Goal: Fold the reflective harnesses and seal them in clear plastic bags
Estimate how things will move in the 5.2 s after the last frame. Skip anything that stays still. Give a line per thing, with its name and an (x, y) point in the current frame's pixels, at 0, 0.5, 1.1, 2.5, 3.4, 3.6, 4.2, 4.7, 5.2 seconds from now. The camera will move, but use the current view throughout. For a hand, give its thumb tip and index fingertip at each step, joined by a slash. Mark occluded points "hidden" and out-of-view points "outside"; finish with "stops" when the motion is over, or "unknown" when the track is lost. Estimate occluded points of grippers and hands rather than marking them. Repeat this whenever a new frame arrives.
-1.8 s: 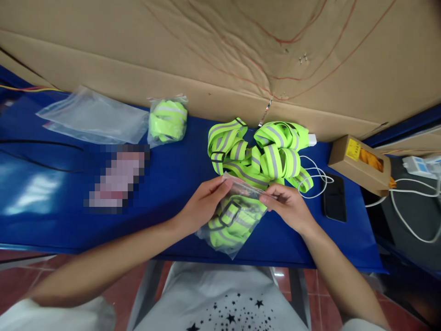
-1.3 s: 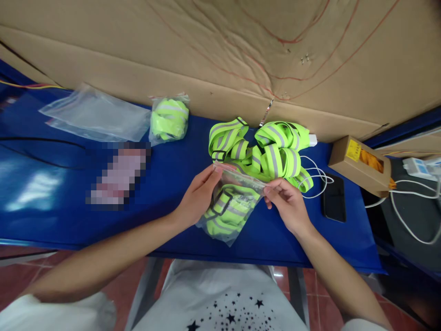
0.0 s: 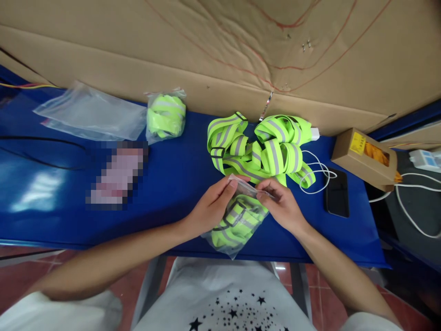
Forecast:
clear bag packed with a neon harness: (236, 222) (238, 229) (237, 244) (173, 100) (195, 120) stops
neon reflective harness: (234, 148) (234, 148) (234, 148) (234, 148) (240, 167) (232, 183) (258, 218) (258, 224) (243, 225)
left hand: (240, 181)/(250, 182) (253, 205)/(256, 187) (258, 226)/(261, 188) (186, 116)/(162, 91) (223, 158)/(229, 143) (213, 190)/(212, 169) (242, 274)/(265, 273) (224, 204)/(226, 172) (231, 187)/(234, 195)
right hand: (255, 195)/(257, 196) (252, 197)/(255, 201) (250, 201)/(250, 200) (253, 198)/(249, 190) (267, 201)/(260, 196) (259, 198)/(270, 171) (276, 194)/(280, 176) (288, 200)/(289, 201) (291, 189)/(273, 185)

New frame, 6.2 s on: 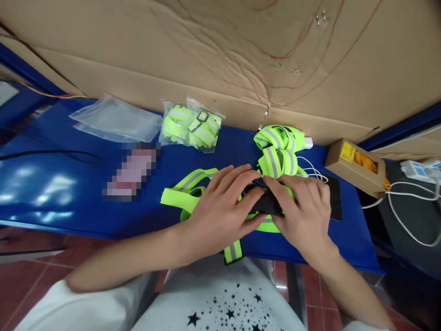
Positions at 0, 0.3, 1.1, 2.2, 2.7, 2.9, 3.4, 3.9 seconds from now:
neon reflective harness: (233, 210) (236, 211) (241, 207) hidden hidden hidden (252, 223) (247, 219)
left hand: (263, 216)/(267, 198) (254, 212)/(252, 197) (243, 191)/(243, 185) unknown
right hand: (278, 198)/(262, 177) (270, 194)/(256, 184) (267, 191)/(276, 193) unknown

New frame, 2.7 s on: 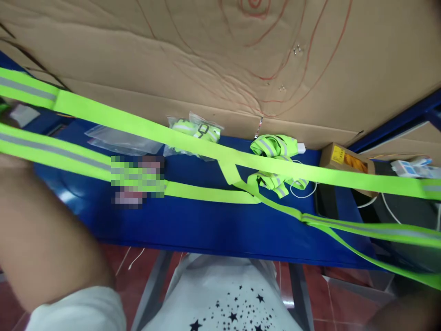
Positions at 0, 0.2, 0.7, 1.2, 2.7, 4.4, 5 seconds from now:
neon reflective harness: hidden hidden (251, 221) (246, 219) (257, 183) (250, 180) (256, 179)

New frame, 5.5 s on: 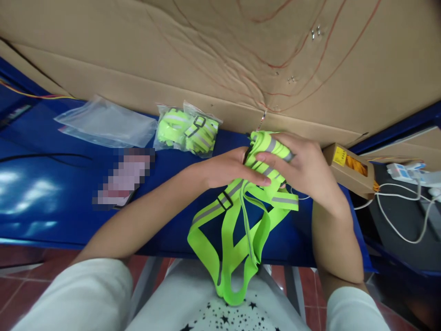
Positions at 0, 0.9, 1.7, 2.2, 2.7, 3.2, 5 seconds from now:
neon reflective harness: (256, 184) (262, 174) (265, 170) (274, 164) (262, 171) (270, 157) (257, 159)
left hand: (275, 190)/(279, 177) (282, 186)/(276, 191) (280, 190)/(272, 193) (277, 196)/(278, 187) (271, 189)/(270, 183) (286, 182)/(286, 162) (255, 191)/(260, 177)

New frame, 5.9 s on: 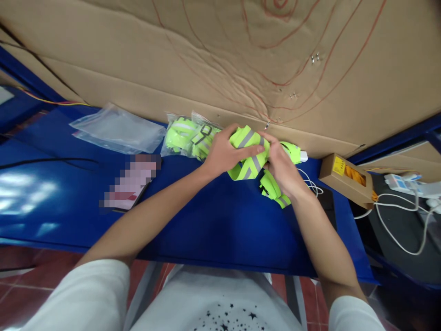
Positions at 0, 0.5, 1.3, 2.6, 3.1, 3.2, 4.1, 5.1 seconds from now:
neon reflective harness: (247, 154) (256, 161) (261, 184) (280, 200) (277, 205) (280, 203) (266, 221) (261, 215)
clear plastic zip bag: (122, 128) (122, 128) (122, 128) (129, 131) (229, 185) (230, 185) (225, 191) (222, 194)
left hand: (266, 150)/(250, 141) (257, 134)/(259, 143) (258, 172)/(250, 175) (120, 114)/(110, 122) (245, 234)/(260, 207) (237, 234)/(267, 203) (255, 232)/(264, 189) (253, 227)/(259, 189)
right hand: (264, 144)/(255, 136) (251, 155)/(263, 139) (264, 177)/(268, 171) (275, 195)/(284, 183) (270, 194)/(278, 182) (275, 193)/(282, 181) (262, 206)/(263, 197) (257, 208)/(260, 196)

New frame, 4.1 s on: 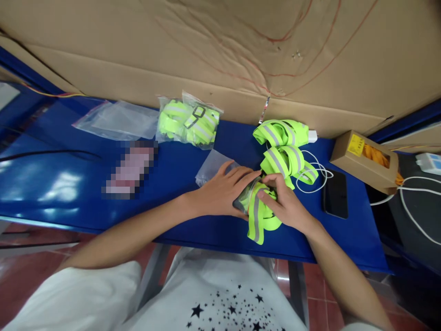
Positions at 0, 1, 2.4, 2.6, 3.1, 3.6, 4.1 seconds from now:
neon reflective harness: (263, 208) (257, 201) (254, 204) (251, 199) (246, 196) (218, 190) (230, 202)
clear plastic zip bag: (220, 177) (218, 180) (209, 181) (208, 182) (212, 186) (220, 189) (233, 199)
left hand: (252, 219)/(261, 174) (251, 213)/(256, 174) (248, 213)/(263, 175) (246, 214)/(259, 172) (251, 203)/(260, 173) (259, 199)/(283, 181) (265, 238)/(260, 161)
right hand: (259, 192)/(261, 183) (253, 194)/(257, 181) (247, 209)/(244, 177) (262, 194)/(256, 183) (254, 211)/(247, 192) unknown

